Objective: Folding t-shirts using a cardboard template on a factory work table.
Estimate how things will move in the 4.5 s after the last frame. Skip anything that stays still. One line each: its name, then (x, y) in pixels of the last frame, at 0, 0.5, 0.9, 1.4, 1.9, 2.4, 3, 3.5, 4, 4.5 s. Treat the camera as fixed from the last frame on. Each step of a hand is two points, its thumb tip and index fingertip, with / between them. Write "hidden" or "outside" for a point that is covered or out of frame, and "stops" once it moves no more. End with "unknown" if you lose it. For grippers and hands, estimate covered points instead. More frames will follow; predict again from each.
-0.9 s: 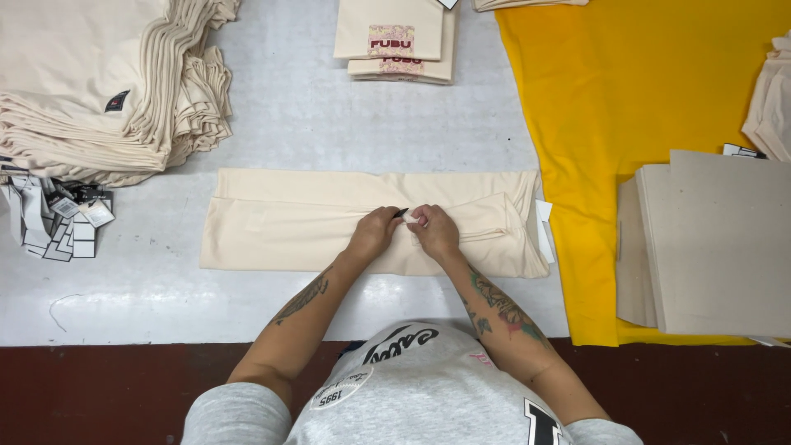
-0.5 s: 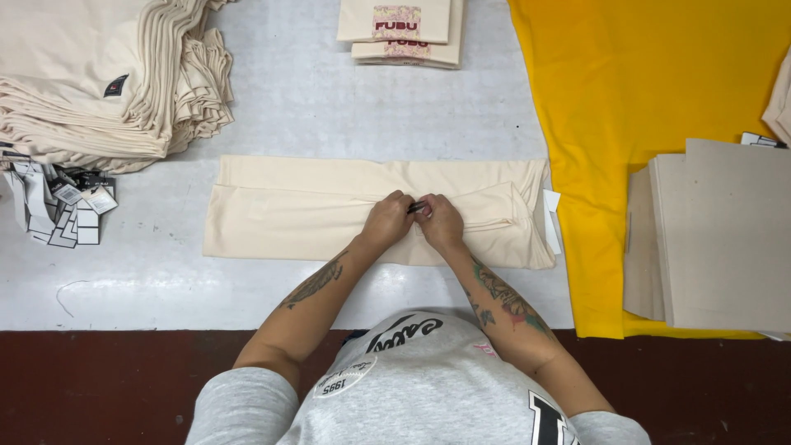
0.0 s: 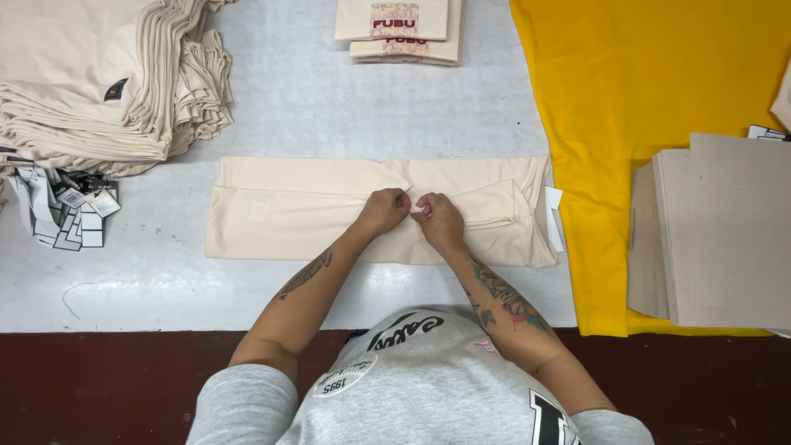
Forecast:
pink thread snips with black blades: (404, 198) (410, 203) (374, 93) (362, 66) stops
cream t-shirt folded lengthwise: (373, 210) (364, 207) (387, 200) (393, 202) (408, 203) (418, 208) (409, 207) (401, 198) (382, 192) (375, 206)
left hand: (408, 206)/(406, 205) (415, 212)/(413, 200) (420, 133)/(409, 92) (495, 213)/(495, 186) (520, 189)/(524, 183) (519, 187)/(519, 182) (518, 179)/(520, 161) (236, 212)/(194, 209) (243, 191)/(219, 193) (231, 199)/(219, 185)
right hand: (415, 215)/(419, 208) (414, 209)/(416, 198) (434, 218)/(441, 195) (481, 226)/(524, 184) (524, 226)/(553, 190) (564, 270)/(577, 265) (508, 209)/(516, 186) (470, 220)/(484, 187) (451, 233)/(457, 195) (418, 261)/(425, 211)

